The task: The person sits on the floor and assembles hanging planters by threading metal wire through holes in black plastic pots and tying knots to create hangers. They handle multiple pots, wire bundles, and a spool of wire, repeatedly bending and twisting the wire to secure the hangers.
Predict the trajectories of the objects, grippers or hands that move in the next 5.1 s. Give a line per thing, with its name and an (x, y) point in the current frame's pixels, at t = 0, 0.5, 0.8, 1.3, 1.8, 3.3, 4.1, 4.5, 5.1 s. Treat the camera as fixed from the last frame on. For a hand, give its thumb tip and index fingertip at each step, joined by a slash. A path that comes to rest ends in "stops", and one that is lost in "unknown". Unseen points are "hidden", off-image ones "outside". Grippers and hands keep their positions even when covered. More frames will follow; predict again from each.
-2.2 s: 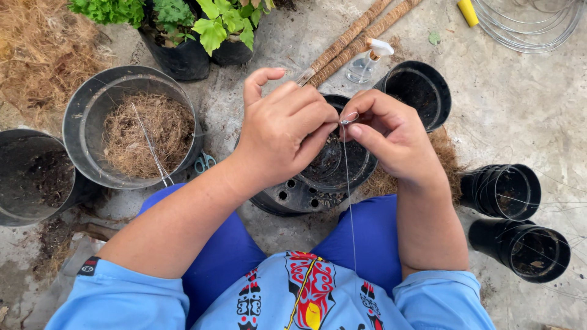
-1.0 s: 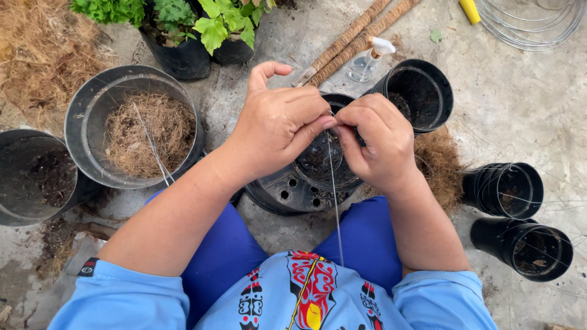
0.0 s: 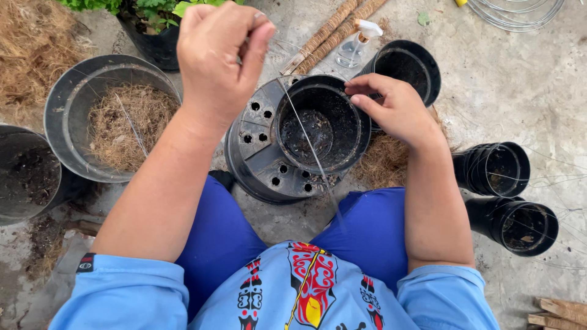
thin metal wire hanger: (289, 99) (307, 95) (313, 93) (368, 96) (337, 89) (329, 131) (335, 126) (338, 128) (331, 127)
black plastic pot: (321, 126) (321, 126) (321, 126) (321, 126) (317, 125) (325, 158) stops
left hand: (266, 27)/(262, 37) (297, 41)/(291, 47) (299, 46)/(297, 45) (303, 59)/(280, 12) (322, 183)/(325, 162) (301, 227)/(309, 218) (269, 214)/(266, 206) (275, 217)/(267, 213) (278, 216)/(271, 213)
right hand: (353, 100)/(348, 86) (344, 174)/(342, 176) (349, 174)/(338, 183) (366, 144)/(361, 143) (335, 128)/(329, 126) (327, 185)/(328, 182) (328, 173)/(328, 171) (311, 184)/(313, 181) (303, 184)/(303, 182)

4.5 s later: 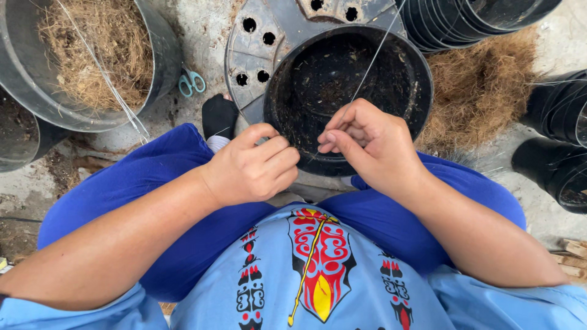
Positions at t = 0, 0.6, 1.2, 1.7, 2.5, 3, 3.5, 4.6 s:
thin metal wire hanger: (378, 50) (367, 46) (340, 27) (342, 23) (339, 5) (342, 0) (360, 5) (346, 12)
black plastic pot: (349, 99) (351, 97) (361, 63) (356, 57) (353, 42) (352, 38) stops
left hand: (285, 176)/(274, 172) (288, 174)/(279, 173) (309, 141)/(307, 132) (322, 150)/(320, 132) (324, 126)/(323, 119) (327, 123)/(325, 115) stops
right hand: (332, 134)/(335, 130) (321, 131)/(322, 128) (326, 109)/(325, 105) (330, 105)/(329, 99) (331, 92)/(332, 83) (332, 89)/(332, 80) (335, 97)/(355, 78) (329, 126)/(331, 110)

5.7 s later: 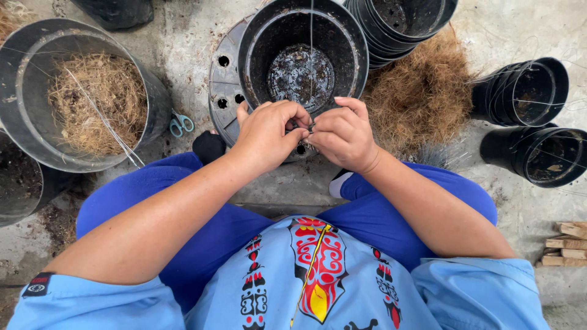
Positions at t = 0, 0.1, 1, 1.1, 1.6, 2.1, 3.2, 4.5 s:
thin metal wire hanger: (312, 41) (313, 41) (350, 42) (351, 41) (341, 40) (261, 35) hidden (215, 84)
left hand: (304, 134)/(303, 128) (304, 132)/(305, 127) (302, 132)/(305, 129) (303, 133)/(307, 129) (301, 135)/(310, 124) (305, 131)/(309, 121) (304, 129)/(302, 128) (296, 119)/(294, 118)
right hand: (308, 139)/(314, 139) (309, 137)/(316, 134) (311, 136)/(317, 132) (310, 138)/(316, 133) (312, 138)/(313, 132) (316, 135)/(321, 130) (315, 130)/(317, 127) (307, 119)/(310, 116)

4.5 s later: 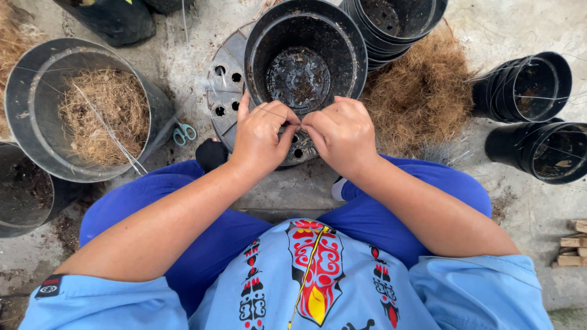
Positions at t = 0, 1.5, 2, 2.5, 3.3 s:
thin metal wire hanger: (216, 94) (195, 107) (190, 107) (187, 102) (333, 58)

